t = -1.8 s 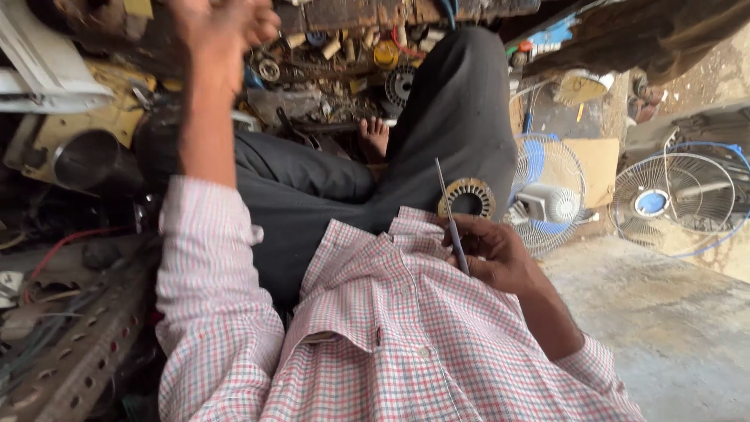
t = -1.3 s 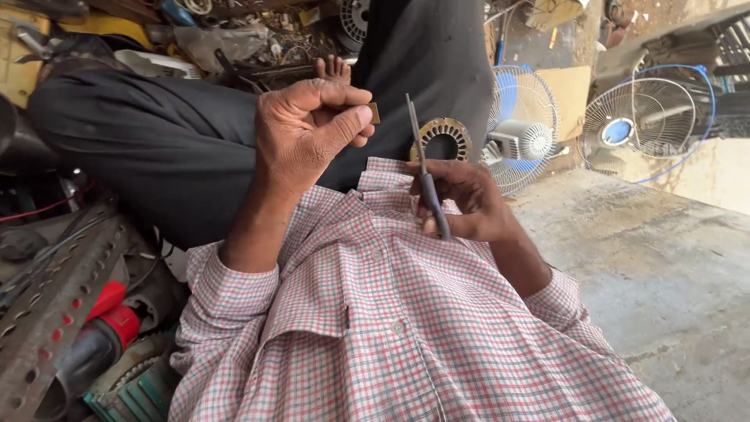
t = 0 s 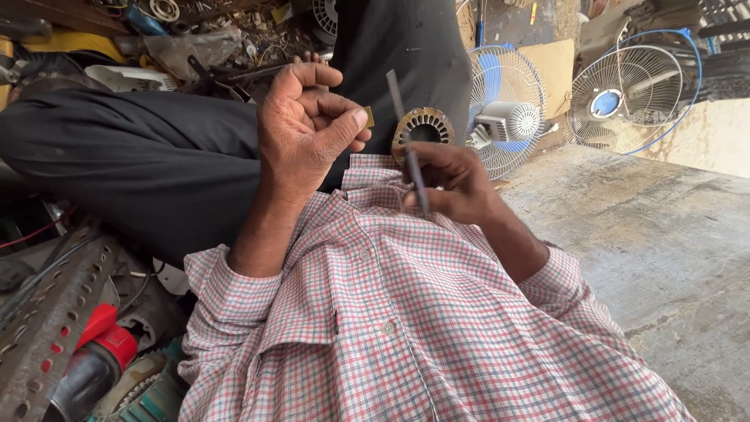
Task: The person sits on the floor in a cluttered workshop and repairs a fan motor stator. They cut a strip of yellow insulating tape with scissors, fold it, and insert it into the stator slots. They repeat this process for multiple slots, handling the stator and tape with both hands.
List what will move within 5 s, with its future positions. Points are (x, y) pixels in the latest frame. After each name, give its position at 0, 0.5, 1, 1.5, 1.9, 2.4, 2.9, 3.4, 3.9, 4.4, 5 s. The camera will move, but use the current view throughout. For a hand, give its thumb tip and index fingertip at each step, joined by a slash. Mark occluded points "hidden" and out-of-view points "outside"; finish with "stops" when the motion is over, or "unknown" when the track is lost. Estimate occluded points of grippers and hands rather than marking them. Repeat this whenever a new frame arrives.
metal scissors with dark handles: (410, 152) (433, 199) (434, 179) stops
small piece of yellow insulating tape: (368, 116) (389, 130) (411, 137) (410, 147) (405, 152) (406, 148) (404, 146) (399, 142) (396, 142) (392, 150) hidden
left hand: (358, 109)/(339, 80) (380, 135)/(365, 118) (411, 155)/(406, 127) (405, 149)/(401, 137) (401, 155)/(399, 147) (403, 153)/(401, 143) (402, 151)/(398, 144) (399, 148)/(393, 139) (394, 149)/(389, 138) (387, 148)/(381, 151) outside/(510, 386)
right hand: (413, 202)/(401, 150) (439, 202)/(433, 180) (420, 152)/(409, 150) (414, 160)/(409, 152) (416, 159)/(412, 148) (416, 153)/(410, 144) (414, 152)/(408, 145) (413, 146)/(410, 138) (410, 150)/(403, 141) (402, 156)/(396, 152) (497, 342)/(490, 314)

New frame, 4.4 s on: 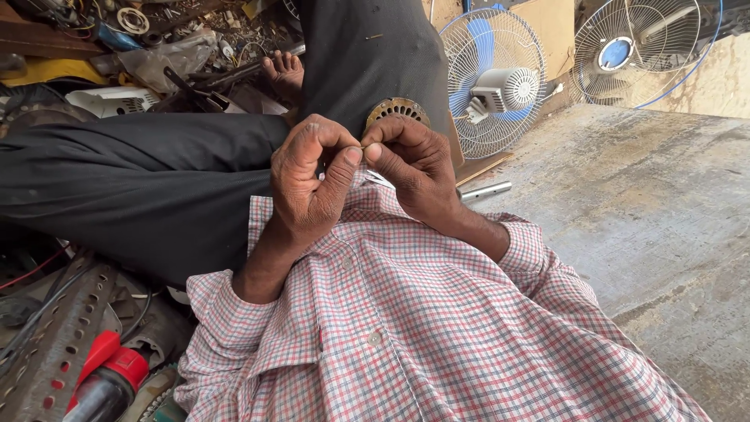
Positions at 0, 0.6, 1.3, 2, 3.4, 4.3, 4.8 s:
slotted metal stator ring: (396, 114) (396, 114) (396, 114) (396, 114) (396, 114) (391, 134) (412, 122)
small piece of yellow insulating tape: (362, 149) hidden hidden (356, 171) (367, 157) (355, 141) (372, 145)
left hand: (355, 149)/(351, 152) outside outside (368, 192)/(364, 188) (365, 166)/(358, 145) (353, 145)/(348, 132) (367, 150)/(361, 141)
right hand: (374, 154)/(368, 150) (455, 366)/(449, 335) outside (389, 179)/(371, 162) (369, 172)/(369, 154) (363, 168)/(380, 102) (462, 119)/(399, 77)

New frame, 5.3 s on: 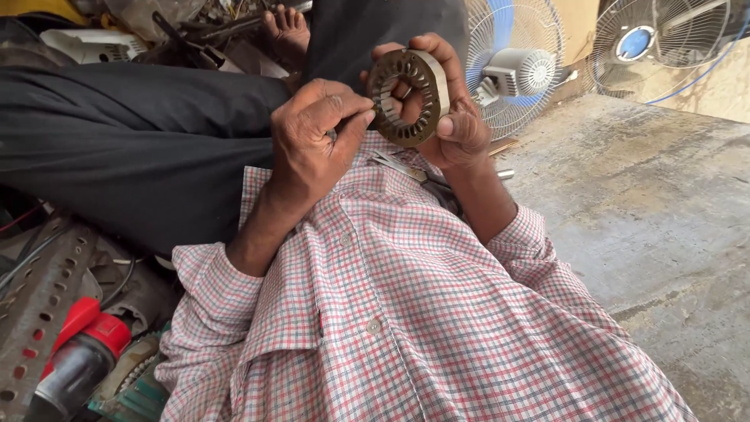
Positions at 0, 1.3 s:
left hand: (372, 111)/(365, 102) (357, 108)/(349, 92)
right hand: (438, 126)/(418, 38) (416, 130)/(409, 44)

